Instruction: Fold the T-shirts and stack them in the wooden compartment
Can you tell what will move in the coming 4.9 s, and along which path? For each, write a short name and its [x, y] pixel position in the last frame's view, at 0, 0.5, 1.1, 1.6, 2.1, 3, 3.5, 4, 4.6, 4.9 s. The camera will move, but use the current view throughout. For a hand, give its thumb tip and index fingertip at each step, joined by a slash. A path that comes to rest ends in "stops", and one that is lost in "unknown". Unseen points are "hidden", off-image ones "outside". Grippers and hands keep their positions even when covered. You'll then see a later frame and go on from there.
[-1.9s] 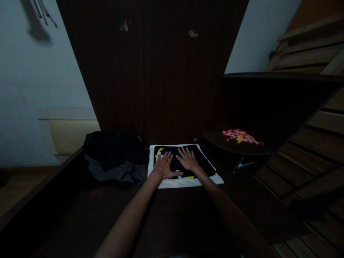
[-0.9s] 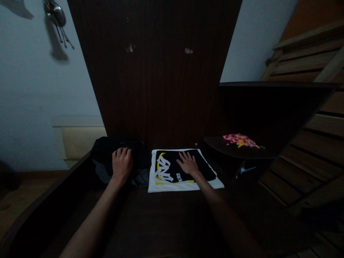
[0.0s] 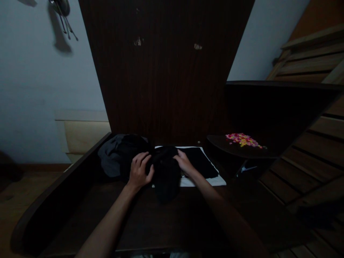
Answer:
black Nike T-shirt: [153, 166] [164, 163] [169, 166] [157, 182] [153, 188] [152, 184] stops
left hand: [151, 165]/[151, 155] [149, 165]/[147, 155] [158, 161]/[159, 161] [156, 138]/[151, 138] [147, 150]/[140, 151] [136, 136]/[128, 141] [128, 141]/[124, 143] [125, 135]/[124, 132] [145, 155]/[146, 153] [147, 152]/[147, 145]
right hand: [171, 155]/[168, 153] [189, 152]/[185, 153] [193, 153]/[191, 154] [190, 153]/[188, 156] [195, 153]/[194, 155] [198, 152]/[198, 155] [205, 157]/[201, 157] [200, 158]/[201, 154] [181, 149]/[180, 148] [171, 155]/[171, 150]

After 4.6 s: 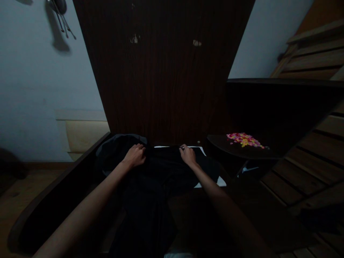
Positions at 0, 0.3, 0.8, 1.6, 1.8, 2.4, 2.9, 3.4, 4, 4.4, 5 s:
black Nike T-shirt: [153, 186] [153, 184] [150, 184] [150, 183] [151, 184] [152, 183] [152, 186] [152, 189] [153, 185] [157, 184] [160, 180]
left hand: [144, 156]/[144, 153] [146, 152]/[146, 145] [120, 146]/[118, 137] [114, 139]/[106, 133] [132, 137]/[129, 128] [138, 153]/[138, 145] [135, 157]/[130, 151] [131, 184]/[119, 189] [115, 174]/[110, 167] [120, 184]/[127, 170] [125, 175]/[124, 166]
right hand: [180, 150]/[179, 148] [170, 155]/[170, 150] [169, 156]/[170, 150] [169, 156]/[170, 150] [169, 156]/[170, 150] [169, 156]/[170, 150] [183, 162]/[184, 166] [181, 184]/[193, 192] [204, 162]/[206, 168] [195, 178]/[197, 167] [200, 183]/[198, 167]

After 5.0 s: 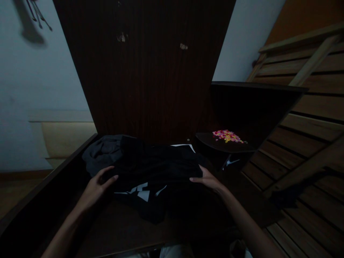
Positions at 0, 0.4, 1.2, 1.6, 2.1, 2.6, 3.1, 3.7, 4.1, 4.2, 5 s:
black Nike T-shirt: [153, 179] [155, 182] [153, 188] [153, 188] [153, 189] [155, 191] [156, 192] [152, 192] [152, 191] [152, 191] [155, 193]
left hand: [116, 177]/[114, 168] [112, 178]/[110, 161] [113, 176]/[110, 165] [109, 172]/[108, 167] [115, 167]/[110, 168] [128, 148]/[128, 142] [128, 145]/[125, 137] [125, 141]/[124, 143] [123, 140]/[122, 138] [123, 141]/[121, 136] [164, 164]/[162, 157]
right hand: [190, 178]/[188, 163] [198, 173]/[193, 165] [196, 185]/[190, 174] [203, 192]/[194, 174] [205, 207]/[196, 195] [222, 237]/[203, 206] [202, 182]/[204, 183] [187, 155]/[189, 153] [189, 144]/[190, 143] [188, 146]/[190, 146] [176, 152]/[173, 150]

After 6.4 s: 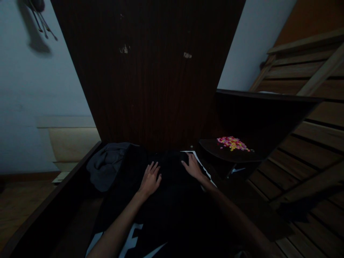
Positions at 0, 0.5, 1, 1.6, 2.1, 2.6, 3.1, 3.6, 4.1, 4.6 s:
black Nike T-shirt: [159, 204] [157, 204] [157, 206] [158, 214] [160, 201] [161, 205] stops
left hand: [159, 174]/[160, 167] [132, 160]/[129, 156] [123, 153]/[124, 151] [134, 163]/[134, 162] [130, 144]/[130, 142] [136, 152]/[138, 148] [151, 163]/[149, 158] [135, 156]/[137, 153] [136, 156]/[135, 156] [132, 150]/[132, 151]
right hand: [182, 162]/[185, 154] [182, 168]/[186, 169] [189, 171]/[195, 171] [186, 162]/[188, 159] [188, 149]/[191, 150] [187, 158]/[187, 154] [169, 160]/[169, 156] [188, 159]/[190, 154] [187, 157]/[190, 158] [187, 153]/[190, 156]

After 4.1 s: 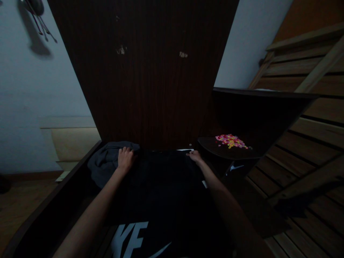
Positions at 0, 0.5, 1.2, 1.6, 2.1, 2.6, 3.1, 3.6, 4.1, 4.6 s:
black Nike T-shirt: [160, 203] [160, 202] [160, 202] [161, 203] [161, 203] [162, 206] [162, 206] [163, 205] [162, 206] [156, 213]
left hand: [136, 154]/[134, 154] [132, 149]/[132, 150] [137, 146]/[135, 146] [135, 145]/[135, 149] [149, 148]/[147, 151] [160, 153]/[159, 156] [159, 158]/[161, 155] [161, 158]/[160, 153] [159, 156]/[157, 156] [180, 186]/[177, 196]
right hand: [186, 155]/[189, 156] [186, 151]/[189, 154] [186, 148]/[188, 151] [187, 148]/[188, 151] [173, 147]/[175, 150] [159, 152]/[162, 154] [160, 153]/[162, 155] [164, 154]/[161, 151] [161, 151]/[158, 152] [161, 150]/[159, 151]

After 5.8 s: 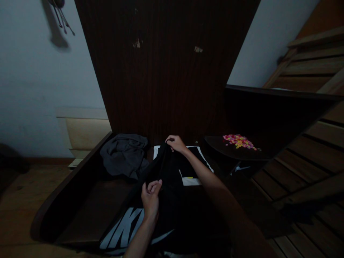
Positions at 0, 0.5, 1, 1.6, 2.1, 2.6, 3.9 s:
black Nike T-shirt: [153, 204] [153, 205] [152, 205] [153, 205] [152, 205] [150, 191] [164, 182]
left hand: [161, 180]/[151, 177] [163, 183]/[156, 181] [166, 185]/[165, 182] [153, 182]/[148, 176] [152, 182]/[152, 183] [139, 161]/[139, 156] [160, 164]/[163, 164]
right hand: [167, 142]/[166, 143] [167, 143]/[166, 143] [167, 142]/[165, 143] [167, 143]/[165, 143] [165, 143]/[164, 144] [175, 131]/[172, 132] [194, 144]/[191, 144]

